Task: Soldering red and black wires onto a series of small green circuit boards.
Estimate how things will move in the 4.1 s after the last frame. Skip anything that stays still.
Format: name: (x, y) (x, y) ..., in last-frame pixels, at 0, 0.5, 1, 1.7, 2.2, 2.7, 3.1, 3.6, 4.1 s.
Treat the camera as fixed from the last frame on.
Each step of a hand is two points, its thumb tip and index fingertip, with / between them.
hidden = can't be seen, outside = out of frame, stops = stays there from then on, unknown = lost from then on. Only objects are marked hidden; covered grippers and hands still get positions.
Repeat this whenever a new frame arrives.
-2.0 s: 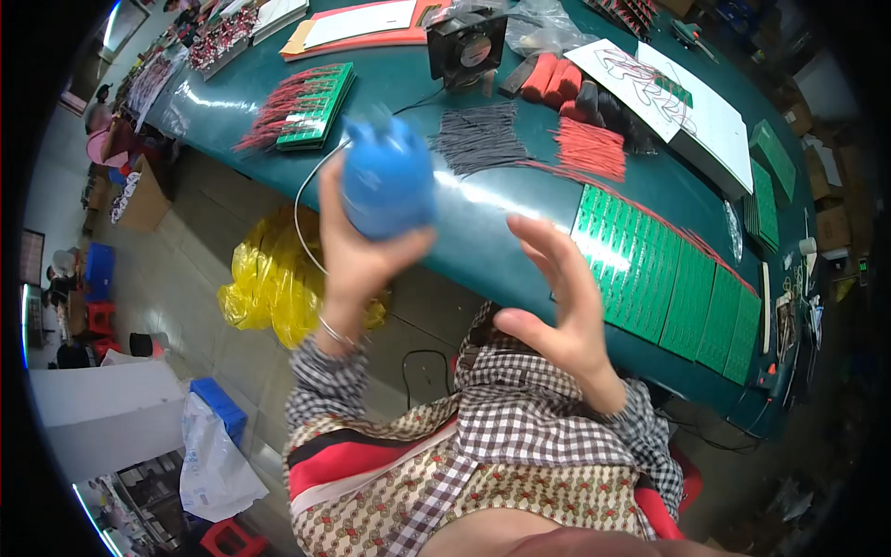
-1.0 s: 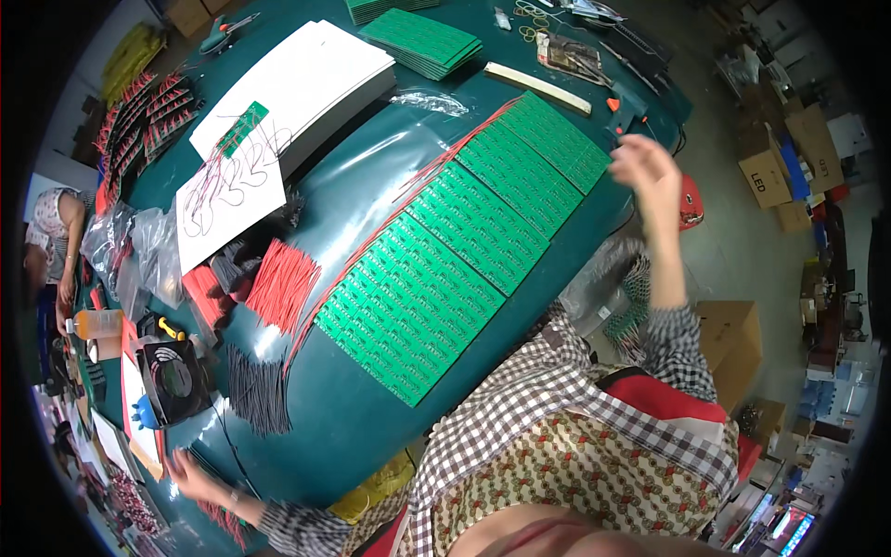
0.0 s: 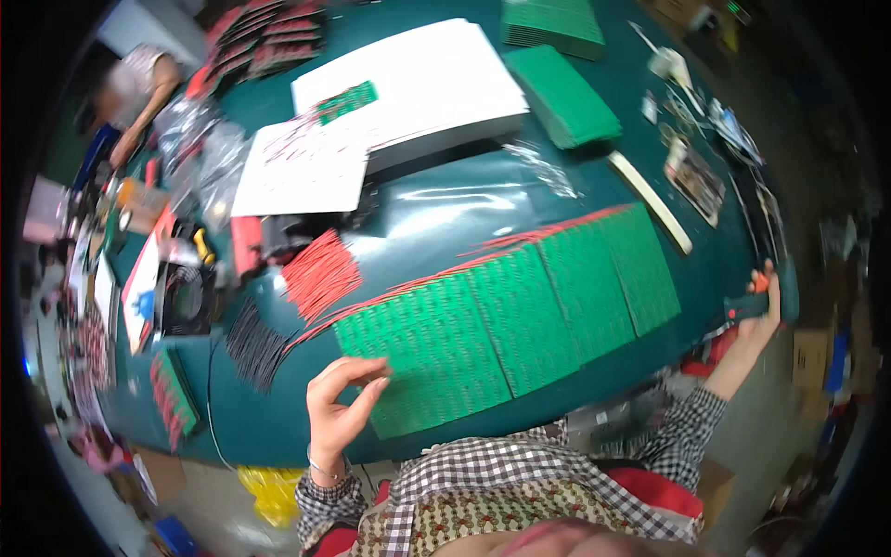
teal soldering gun: (780, 285) (713, 263) (749, 262) (764, 284) (766, 269) (723, 304) (676, 313) (663, 303) (648, 277)
left hand: (381, 385)/(380, 367) (394, 388)/(390, 370) (390, 388)/(387, 368) (401, 386)/(395, 365) (417, 413)/(422, 400) outside (351, 547)/(360, 556) (344, 540)/(355, 538) outside
right hand: (769, 278)/(763, 266) (717, 273)/(726, 248) (732, 256)/(733, 254) (757, 279)/(746, 270) (747, 256)/(748, 247) (718, 307)/(698, 288) (666, 316)/(638, 293) (656, 316)/(628, 287) (638, 298)/(608, 272)

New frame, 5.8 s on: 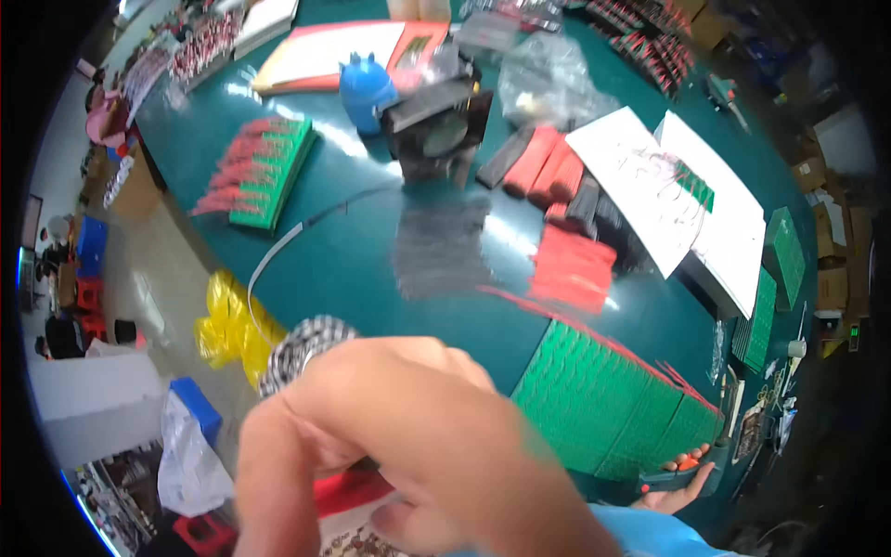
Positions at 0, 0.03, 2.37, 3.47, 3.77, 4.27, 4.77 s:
teal soldering gun: (710, 471) (713, 470) (715, 466) (696, 463) (690, 459) (666, 457) (649, 459)
left hand: (271, 532)/outside outside (452, 225)/(456, 220) (533, 345)/(562, 334) (543, 348)/(563, 332) (541, 345)/(572, 343) (550, 345)/(575, 346)
right hand: (712, 465)/(708, 445) (713, 466)/(709, 446) (717, 467)/(714, 450) (691, 475)/(681, 448) (679, 471)/(676, 445) (652, 467)/(650, 444) (636, 468)/(632, 444)

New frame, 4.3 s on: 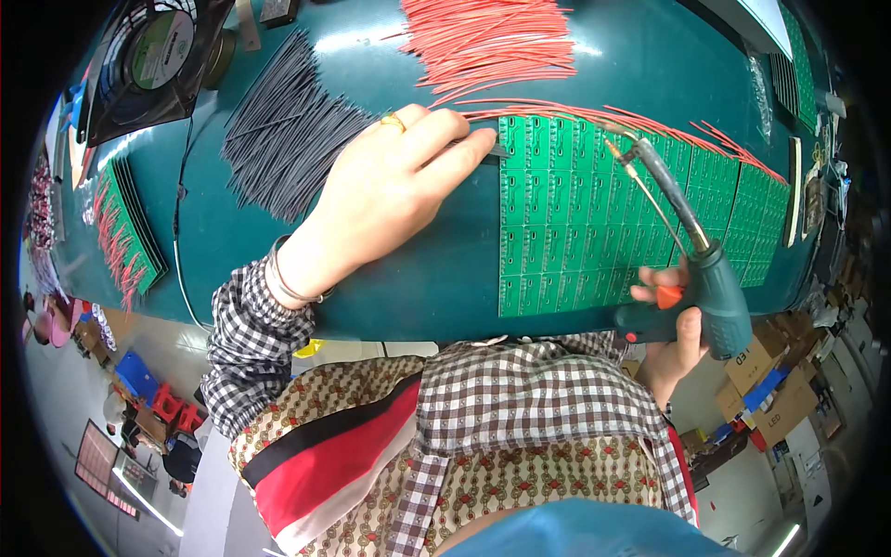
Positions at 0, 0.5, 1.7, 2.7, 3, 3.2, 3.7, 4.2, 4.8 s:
teal soldering gun: (714, 285) (688, 291) (671, 285) (676, 283) (674, 283) (684, 285) (685, 285) (680, 284) (690, 288)
right hand: (693, 312)/(687, 253) (667, 320)/(659, 255) (643, 315)/(630, 274) (647, 314)/(638, 254) (644, 313)/(639, 253) (651, 316)/(644, 256) (658, 318)/(647, 257) (649, 317)/(640, 259) (662, 322)/(651, 261)

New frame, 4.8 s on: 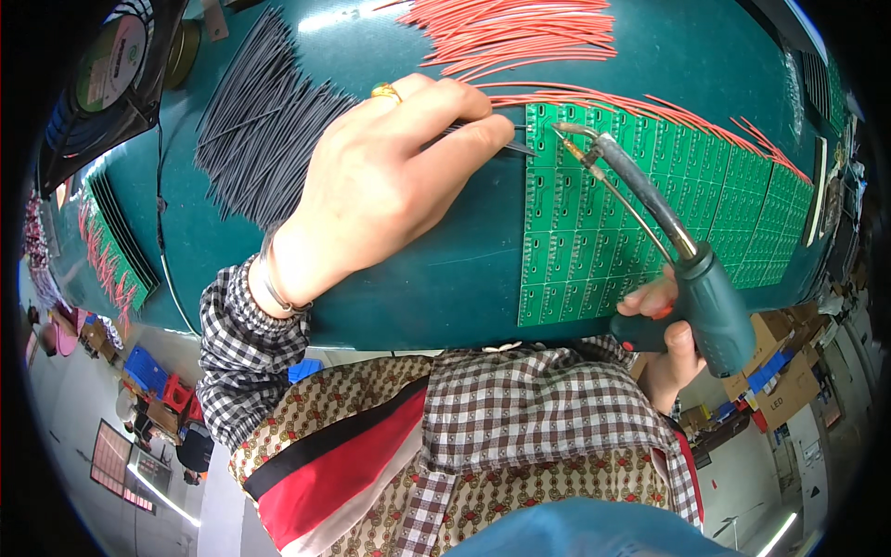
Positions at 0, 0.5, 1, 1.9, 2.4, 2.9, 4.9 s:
teal soldering gun: (709, 294) (720, 293) (728, 296) (708, 305) (707, 302) (704, 299) (719, 301)
small bunch of black wires: (504, 143) (505, 143) (527, 138) (530, 153) stops
left hand: (453, 142)/(499, 127) (447, 144)/(497, 127) (472, 151)/(522, 122) (476, 150)/(528, 134) stops
right hand: (678, 332)/(668, 258) (697, 330)/(681, 257) (706, 334)/(690, 256) (674, 340)/(671, 268) (674, 337)/(669, 264) (671, 332)/(666, 261) (690, 338)/(676, 262)

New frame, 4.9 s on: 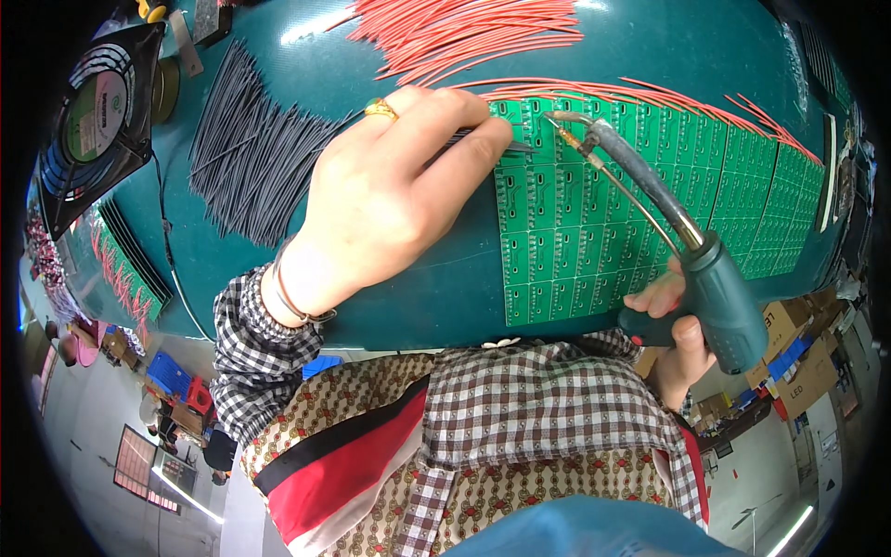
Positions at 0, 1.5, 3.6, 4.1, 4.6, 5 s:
teal soldering gun: (718, 287) (715, 298) (709, 296) (711, 297) (721, 299) (740, 298)
small bunch of black wires: (507, 145) (526, 144) (531, 147) (531, 146) (532, 146) (524, 144)
left hand: (452, 146)/(499, 125) (470, 150)/(510, 121) (467, 154)/(513, 124) (468, 154)/(514, 124) (466, 154)/(512, 124) (460, 154)/(511, 122)
right hand: (685, 326)/(673, 247) (681, 338)/(675, 259) (675, 336)/(669, 256) (678, 336)/(670, 255) (688, 339)/(677, 257) (717, 337)/(700, 253)

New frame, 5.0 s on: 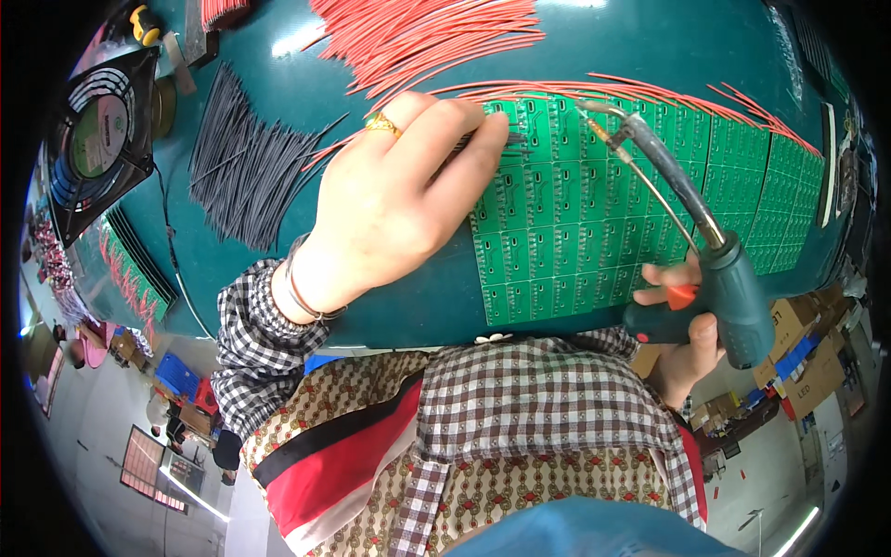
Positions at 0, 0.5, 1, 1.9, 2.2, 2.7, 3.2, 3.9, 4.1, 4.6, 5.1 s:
teal soldering gun: (732, 285) (730, 288) (715, 289) (704, 285) (701, 285) (707, 285) (747, 292) (713, 282) (704, 281) stops
small bunch of black wires: (507, 139) (515, 141) (515, 142) (515, 144) (516, 143) (516, 143) (543, 161) (501, 152) (504, 153) stops
left hand: (448, 151)/(492, 119) (459, 154)/(502, 118) (463, 139)/(502, 120) (462, 139)/(504, 122) (465, 139)/(506, 121) (463, 138)/(506, 121) (476, 165)/(530, 125) (444, 167)/(488, 122) (449, 172)/(491, 127) stops
right hand: (708, 325)/(692, 243) (700, 324)/(689, 247) (680, 327)/(672, 249) (667, 324)/(661, 248) (666, 322)/(663, 245) (675, 321)/(669, 245) (717, 324)/(705, 246) (684, 319)/(669, 242) (678, 319)/(662, 242) stops

